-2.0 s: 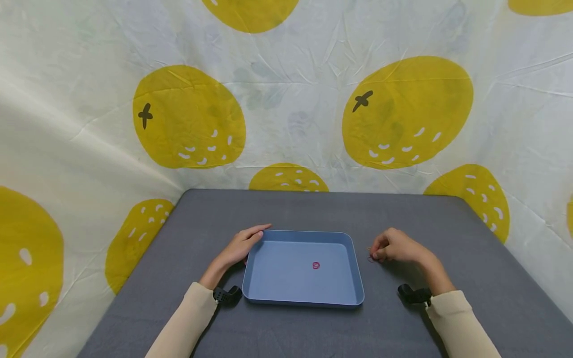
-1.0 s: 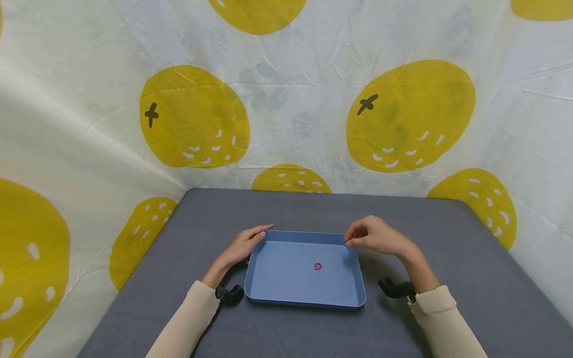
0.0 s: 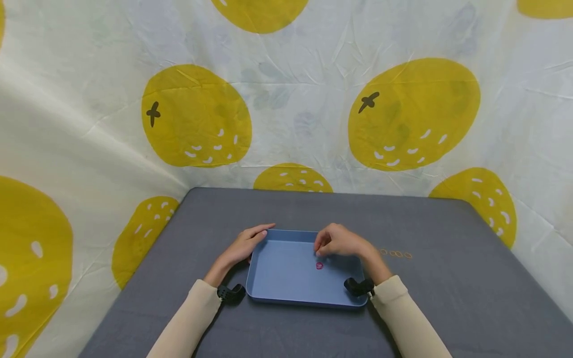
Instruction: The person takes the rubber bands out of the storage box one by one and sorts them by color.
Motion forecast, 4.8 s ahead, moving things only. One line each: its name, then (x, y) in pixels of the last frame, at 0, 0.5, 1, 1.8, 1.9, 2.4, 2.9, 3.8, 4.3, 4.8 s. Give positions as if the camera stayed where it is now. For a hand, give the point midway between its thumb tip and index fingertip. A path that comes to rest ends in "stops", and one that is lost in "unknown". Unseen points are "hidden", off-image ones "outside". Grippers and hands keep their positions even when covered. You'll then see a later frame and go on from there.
red rubber band: (320, 265) (320, 265) (321, 263) (322, 255) (323, 255) (328, 248) (348, 249) (381, 256) (387, 262) (386, 262)
right hand: (323, 255) (325, 263) (326, 263) (328, 254) (329, 253) (334, 248) (355, 250) (390, 257) (394, 263) (394, 264)

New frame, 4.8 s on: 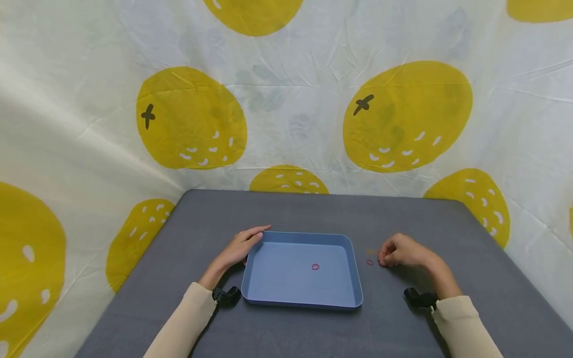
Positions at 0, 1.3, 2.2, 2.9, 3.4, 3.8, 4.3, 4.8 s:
right hand: (388, 265) (389, 264) (389, 261) (375, 254) (348, 246) (325, 247) (318, 257) (322, 265)

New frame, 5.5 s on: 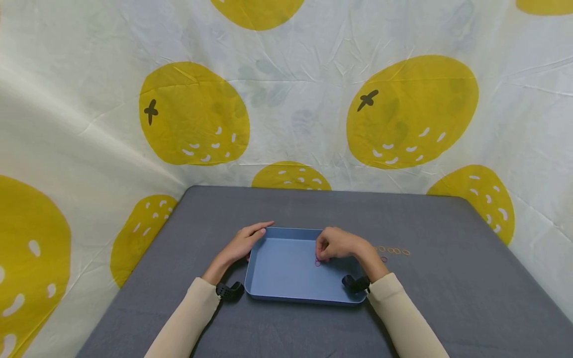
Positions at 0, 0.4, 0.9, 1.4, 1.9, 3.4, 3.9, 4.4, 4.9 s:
red rubber band: (319, 260) (320, 257) (320, 253) (322, 250) (325, 246) (381, 254) (394, 258) stops
right hand: (326, 260) (327, 256) (327, 252) (328, 250) (331, 247) (389, 254) (402, 257) (405, 260) (405, 261)

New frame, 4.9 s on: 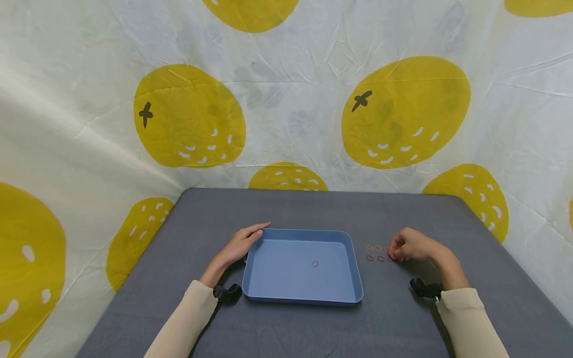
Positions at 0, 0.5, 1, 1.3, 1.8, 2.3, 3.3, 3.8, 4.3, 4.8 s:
right hand: (401, 260) (400, 253) (394, 246) (386, 244) (354, 239) (328, 239) (321, 259) stops

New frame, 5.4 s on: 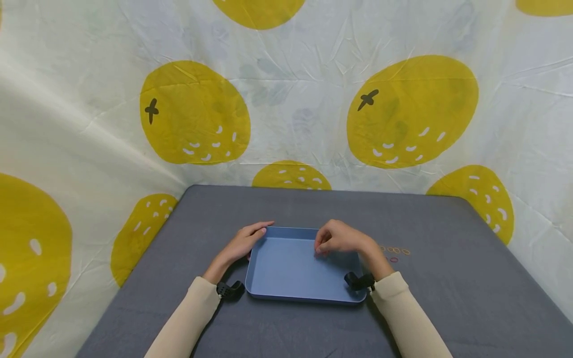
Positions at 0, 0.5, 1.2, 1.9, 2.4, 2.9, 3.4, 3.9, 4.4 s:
red rubber band: (318, 253) (319, 250) (333, 247) (369, 249) (390, 251) (403, 257) stops
right hand: (324, 253) (325, 251) (340, 248) (376, 250) (397, 252) (413, 258) (415, 263) (416, 261) (410, 257)

